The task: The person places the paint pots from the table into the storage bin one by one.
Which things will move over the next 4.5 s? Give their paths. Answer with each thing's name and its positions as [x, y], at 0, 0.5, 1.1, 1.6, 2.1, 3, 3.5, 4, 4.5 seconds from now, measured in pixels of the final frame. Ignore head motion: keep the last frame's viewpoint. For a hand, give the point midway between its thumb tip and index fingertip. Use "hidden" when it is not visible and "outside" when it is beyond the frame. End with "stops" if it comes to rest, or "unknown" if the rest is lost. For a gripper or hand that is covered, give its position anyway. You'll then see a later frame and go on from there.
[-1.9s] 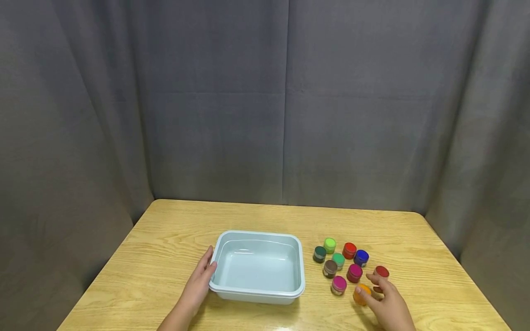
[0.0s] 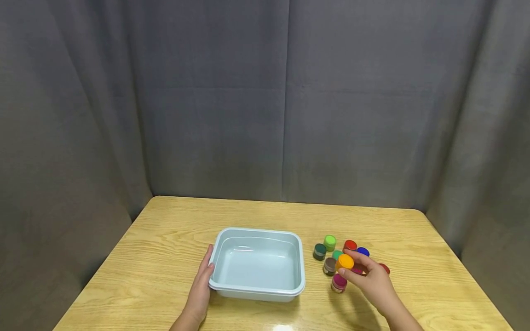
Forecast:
orange paint pot: [344, 264] [311, 248] [277, 240] [252, 239] [240, 245] [238, 257] stops
right hand: [337, 253] [306, 239] [273, 234] [250, 235] [239, 242] [238, 253] [243, 249] [258, 242] [293, 233]

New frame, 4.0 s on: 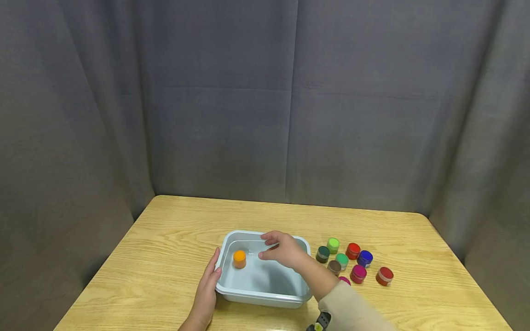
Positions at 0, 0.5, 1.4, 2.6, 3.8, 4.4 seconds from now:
dark red paint pot: [384, 276] [384, 276] hidden [385, 276] [386, 268] [370, 251]
right hand: [261, 243] [297, 235] [353, 240] [379, 261] [377, 257] [363, 242]

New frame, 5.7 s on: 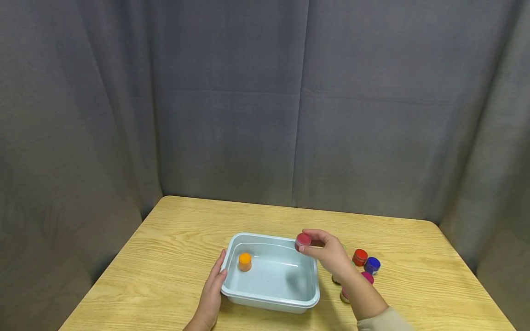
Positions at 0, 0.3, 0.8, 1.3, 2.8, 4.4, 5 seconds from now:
dark red paint pot: [303, 242] [286, 244] [267, 250] [261, 255] [258, 262] stops
right hand: [300, 235] [284, 239] [266, 246] [260, 252] [271, 245] [335, 254] [341, 272]

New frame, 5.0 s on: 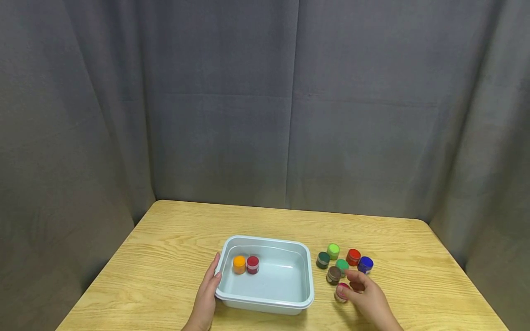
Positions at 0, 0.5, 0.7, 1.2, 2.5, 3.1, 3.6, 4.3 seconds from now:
magenta paint pot: [342, 292] [342, 292] [342, 292] [344, 291] [323, 253] [298, 246] [279, 247] [268, 251]
right hand: [335, 272] [335, 278] [335, 280] [336, 280] [317, 245] [293, 239] [275, 241] [265, 247]

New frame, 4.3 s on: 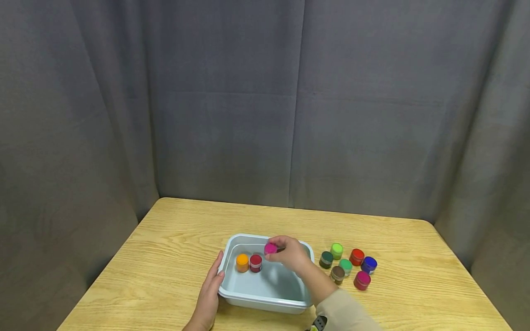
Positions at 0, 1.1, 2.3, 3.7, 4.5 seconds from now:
magenta paint pot: [271, 250] [268, 262] stops
right hand: [267, 246] [267, 257] [290, 239] [332, 265] [332, 267]

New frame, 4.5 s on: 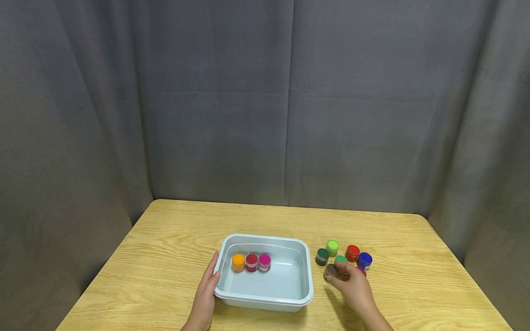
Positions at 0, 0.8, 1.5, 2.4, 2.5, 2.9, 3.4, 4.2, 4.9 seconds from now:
brown paint pot: [331, 272] [330, 272] [319, 248] [283, 248] [282, 249] [277, 253] [276, 260] stops
right hand: [328, 265] [327, 263] [316, 242] [280, 242] [278, 243] [274, 249] [274, 255] [273, 256] [302, 238]

